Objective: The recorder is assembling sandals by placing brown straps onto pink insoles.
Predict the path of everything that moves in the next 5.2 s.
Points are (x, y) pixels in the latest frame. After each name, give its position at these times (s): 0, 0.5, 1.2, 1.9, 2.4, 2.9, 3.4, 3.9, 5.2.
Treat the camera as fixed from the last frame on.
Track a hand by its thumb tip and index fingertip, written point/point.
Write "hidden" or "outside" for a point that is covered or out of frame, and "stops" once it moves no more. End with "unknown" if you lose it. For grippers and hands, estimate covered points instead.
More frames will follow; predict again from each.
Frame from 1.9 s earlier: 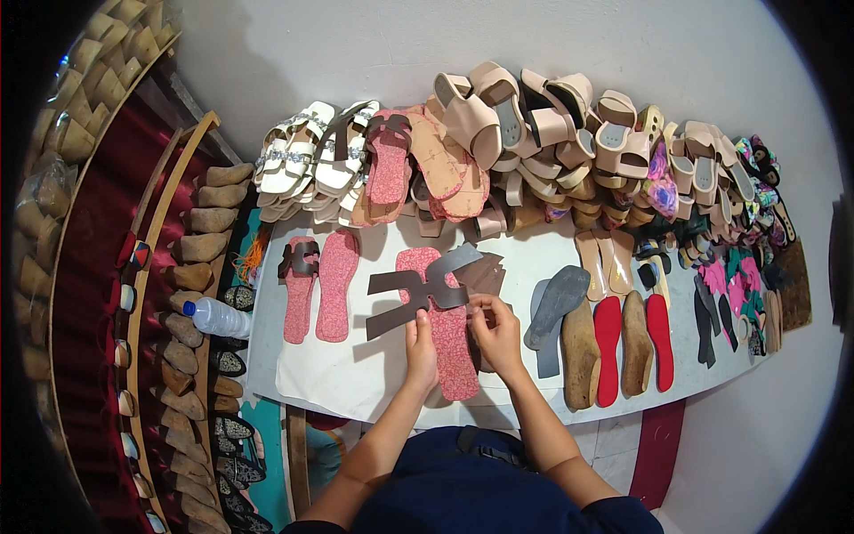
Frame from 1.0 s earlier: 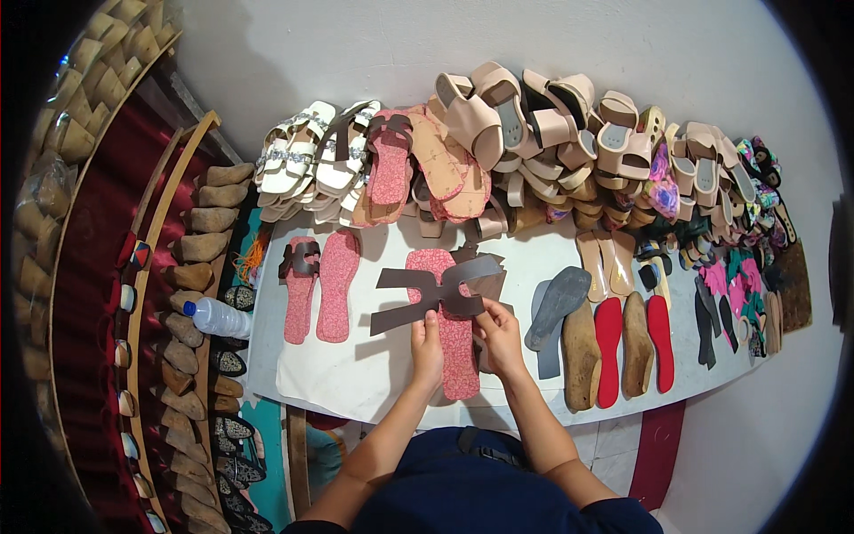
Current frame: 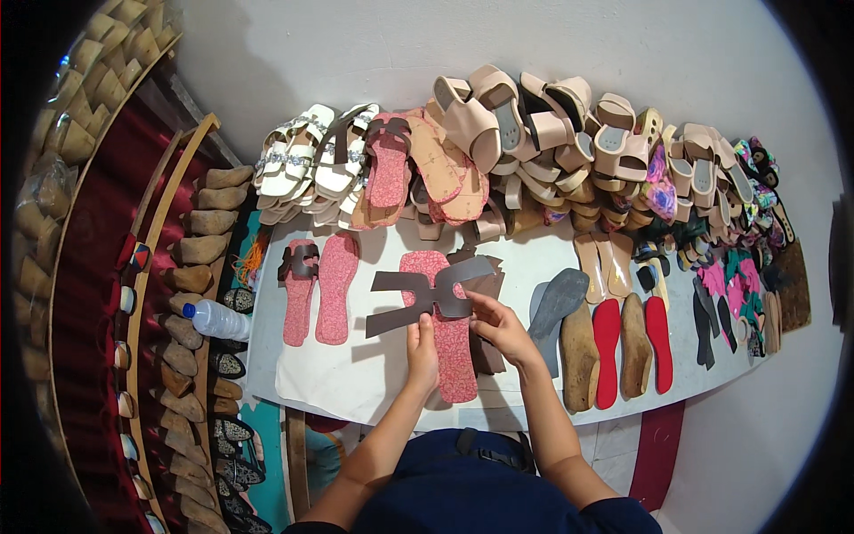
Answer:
pink patterned insole: (446, 327) (432, 343) (438, 339) (438, 339) (439, 321) (439, 322) (450, 330) (444, 333) (442, 335)
left hand: (421, 316)/(426, 303) (433, 321)/(449, 317) (435, 317)/(446, 317) (429, 320)/(443, 319) (419, 304)/(421, 291) (421, 309)/(420, 296) (432, 315)/(433, 303) (423, 310)/(436, 304) (439, 310)/(453, 312)
right hand: (473, 324)/(467, 292) (452, 317)/(455, 300) (464, 312)/(464, 302) (454, 323)/(455, 312) (460, 321)/(456, 301) (474, 309)/(468, 292) (489, 279)/(489, 270) (477, 320)/(478, 287) (461, 303)/(470, 300)

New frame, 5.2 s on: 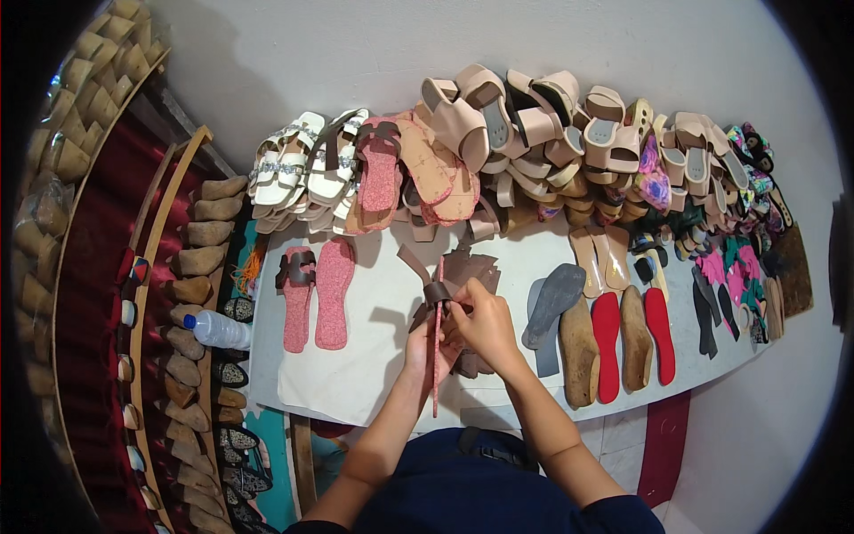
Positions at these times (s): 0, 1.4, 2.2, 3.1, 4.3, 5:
pink patterned insole: (438, 336) (438, 325) (452, 327) (452, 328) (448, 328) (464, 317)
brown H-shaped strap: (428, 291) (432, 290) (450, 299) (450, 297) (440, 297) (460, 298)
left hand: (433, 312)/(447, 313) (419, 313)/(420, 308) (437, 316)/(437, 314) (437, 316)/(437, 315) (431, 316)/(428, 308) (448, 311)/(449, 306)
right hand: (454, 303)/(463, 300) (488, 314)/(483, 286) (479, 282)/(476, 273) (475, 289)/(471, 277) (468, 326)/(465, 301) (481, 311)/(479, 301)

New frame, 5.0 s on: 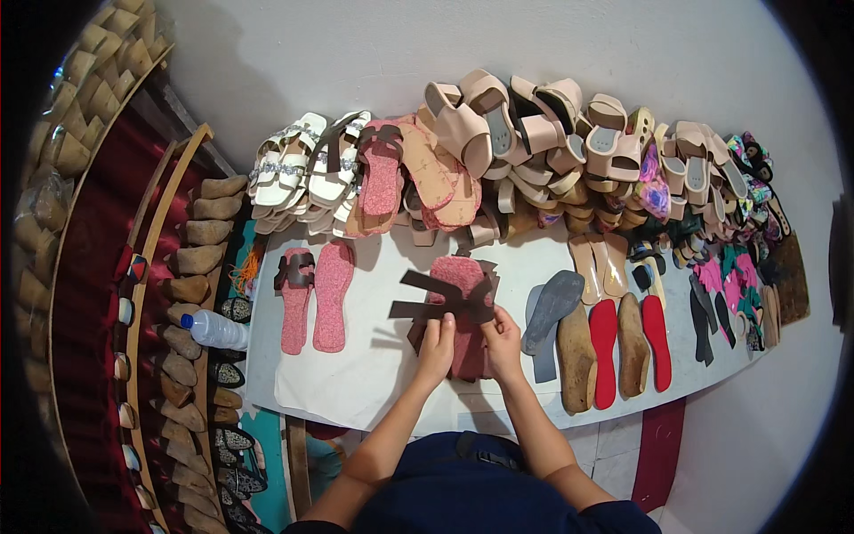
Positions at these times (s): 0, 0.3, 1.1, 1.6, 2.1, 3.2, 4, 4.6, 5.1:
pink patterned insole: (463, 322) (481, 315) (471, 318) (441, 339) (452, 346) (441, 336) (441, 331) (449, 325) (444, 339)
brown H-shaped strap: (459, 303) (482, 297) (476, 321) (475, 317) (497, 295) (494, 307) (488, 307) (507, 304) (503, 305)
left hand: (447, 316)/(448, 311) (425, 314)/(426, 302) (451, 327)/(459, 320) (440, 323)/(430, 306) (448, 326)/(465, 319) (440, 336)/(443, 309) (450, 330)/(434, 302) (448, 319)/(438, 306) (440, 324)/(440, 311)
right hand: (479, 317)/(478, 307) (499, 308)/(496, 300) (495, 316)/(491, 307) (470, 313)/(478, 293) (489, 300)/(475, 304) (471, 310)/(465, 308) (456, 318)/(451, 314) (472, 305)/(478, 297) (465, 310)/(474, 297)

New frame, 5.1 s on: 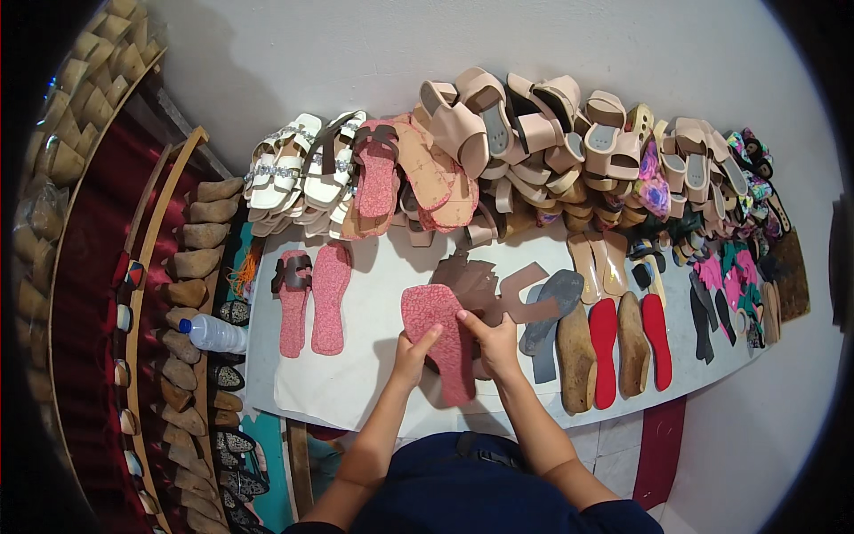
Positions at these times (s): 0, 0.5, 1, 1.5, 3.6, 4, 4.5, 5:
pink patterned insole: (443, 342) (438, 344) (429, 341) (415, 355) (424, 335) (432, 331) (444, 329) (445, 335)
brown H-shaped strap: (502, 307) (493, 301) (468, 296) (434, 286) (452, 287) (464, 287) (475, 289) (479, 276)
left hand: (439, 326)/(438, 313) (431, 319)/(434, 308) (416, 310)/(429, 305) (393, 317)/(412, 311) (399, 300)/(414, 302) (410, 299)/(422, 294) (438, 319)/(442, 303) (444, 328)/(448, 310)
right hand: (463, 312)/(473, 299) (466, 314)/(469, 303) (468, 323)/(465, 314) (444, 341)/(448, 323) (435, 329)/(440, 315) (440, 329)/(452, 299) (457, 323)/(468, 299) (514, 297)/(490, 293)

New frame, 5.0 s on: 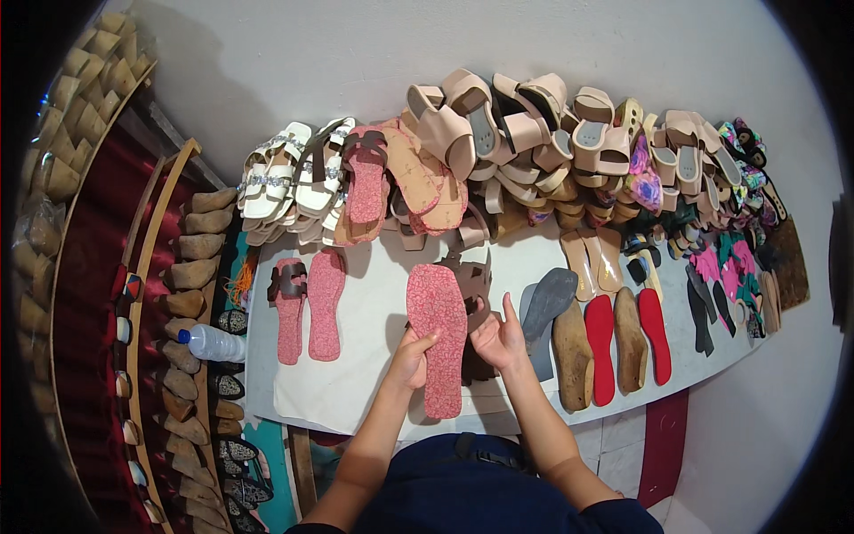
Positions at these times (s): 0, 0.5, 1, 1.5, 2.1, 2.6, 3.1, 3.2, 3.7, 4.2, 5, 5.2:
pink patterned insole: (440, 338) (436, 343) (442, 332) (448, 336) (455, 339) (447, 341) (454, 335) (456, 335) (455, 334) (450, 333) (465, 322) (468, 319)
brown H-shaped strap: (472, 278) (488, 290) (459, 299) (499, 287) (449, 311) (442, 307) (477, 297) (457, 303) (448, 302) (440, 303) (472, 290) (469, 295)
left hand: (438, 331)/(442, 313) (433, 330)/(437, 314) (441, 324)/(441, 306) (443, 327)/(446, 306) (450, 323)/(446, 303) (440, 332)/(447, 317) (453, 326)/(459, 305) (455, 324)/(458, 306) (448, 322)/(458, 308) (433, 315)/(445, 303) (408, 312)/(414, 310) (423, 314)/(426, 308)
right hand: (508, 298)/(484, 295) (521, 290)/(520, 273) (468, 321)/(462, 300) (509, 294)/(504, 281) (469, 317)/(464, 278) (474, 325)/(471, 284) (487, 298)/(479, 272) (481, 301)/(477, 273) (475, 308)/(480, 271) (464, 325)/(471, 299) unknown

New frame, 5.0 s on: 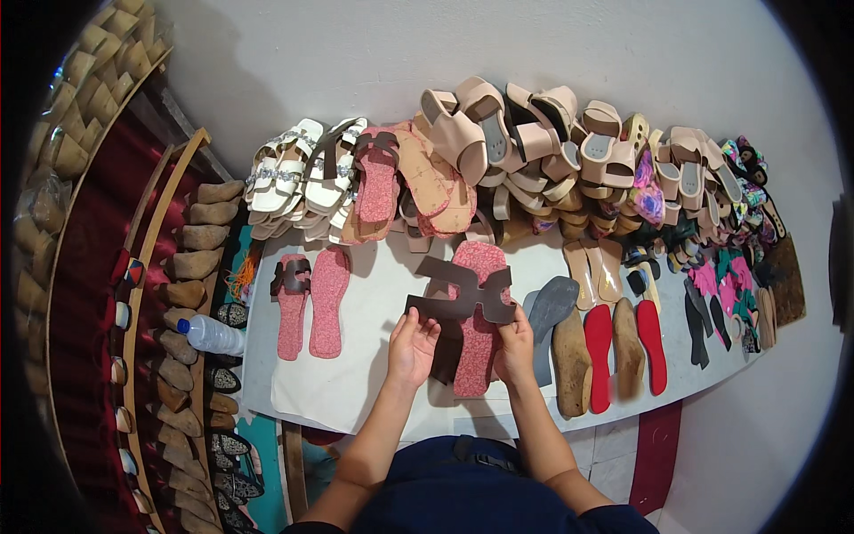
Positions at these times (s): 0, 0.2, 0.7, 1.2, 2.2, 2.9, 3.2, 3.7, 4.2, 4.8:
brown H-shaped strap: (478, 294) (474, 298) (475, 300) (473, 290) (470, 290) (467, 291) (471, 293) (457, 300) (455, 300) (454, 288)
left hand: (414, 312)/(419, 310) (428, 315)/(431, 310) (434, 318)/(431, 304) (448, 321)/(443, 302) (446, 324)/(453, 311) (446, 320)/(447, 306) (430, 317)/(429, 295) (410, 288)/(417, 286) (427, 297)/(431, 289) (430, 287)/(441, 283)

